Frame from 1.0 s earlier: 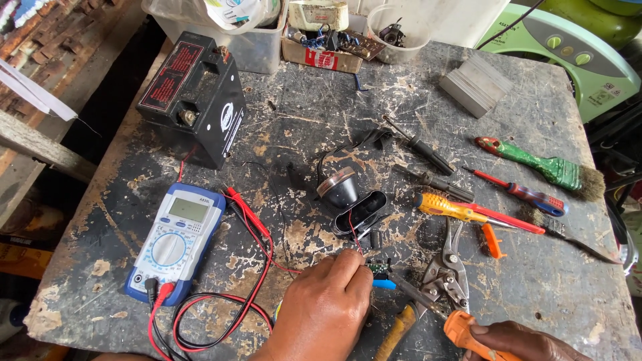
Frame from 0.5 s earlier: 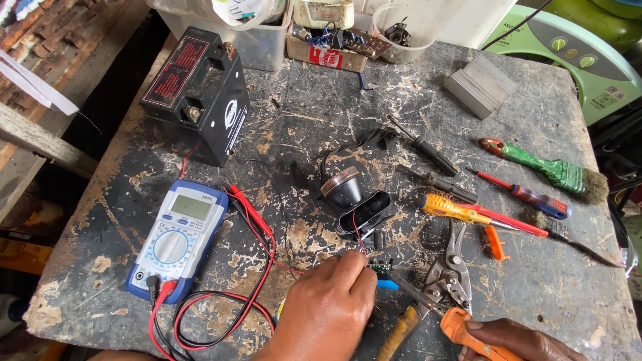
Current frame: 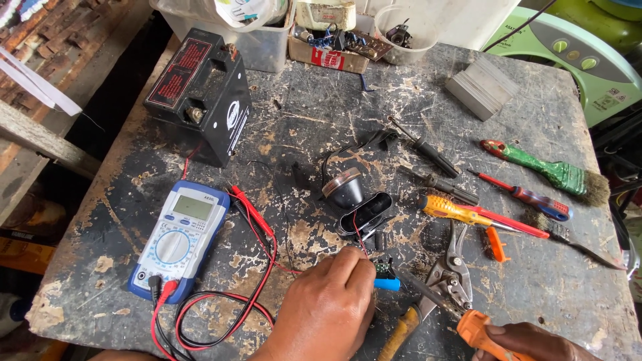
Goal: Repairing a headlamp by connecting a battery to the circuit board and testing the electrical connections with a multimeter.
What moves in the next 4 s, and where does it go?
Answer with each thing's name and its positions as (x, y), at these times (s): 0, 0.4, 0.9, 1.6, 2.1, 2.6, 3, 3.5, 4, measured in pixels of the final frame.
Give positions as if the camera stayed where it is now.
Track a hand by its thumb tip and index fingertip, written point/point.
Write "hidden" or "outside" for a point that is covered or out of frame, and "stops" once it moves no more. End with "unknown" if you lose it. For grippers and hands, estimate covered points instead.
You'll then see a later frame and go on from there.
orange-handled soldering iron: (472, 328) (465, 330) (464, 329) (472, 323) (470, 328) (467, 328) (467, 330) (459, 324) (460, 322)
small green circuit board with wires: (381, 269) (377, 267) (377, 270) (373, 268) (370, 268) (363, 265) (360, 269) (365, 270) (367, 268)
blue cylindrical battery: (384, 284) (384, 284) (384, 284) (384, 284) (384, 284) (372, 279) stops
left hand: (366, 289)/(363, 283) (351, 270)/(348, 268) (358, 292)/(371, 256) (352, 284)/(355, 270) (354, 296)/(352, 280) (347, 276)/(339, 253) (352, 279)/(337, 267) (352, 279)/(346, 267) (358, 280)/(344, 268)

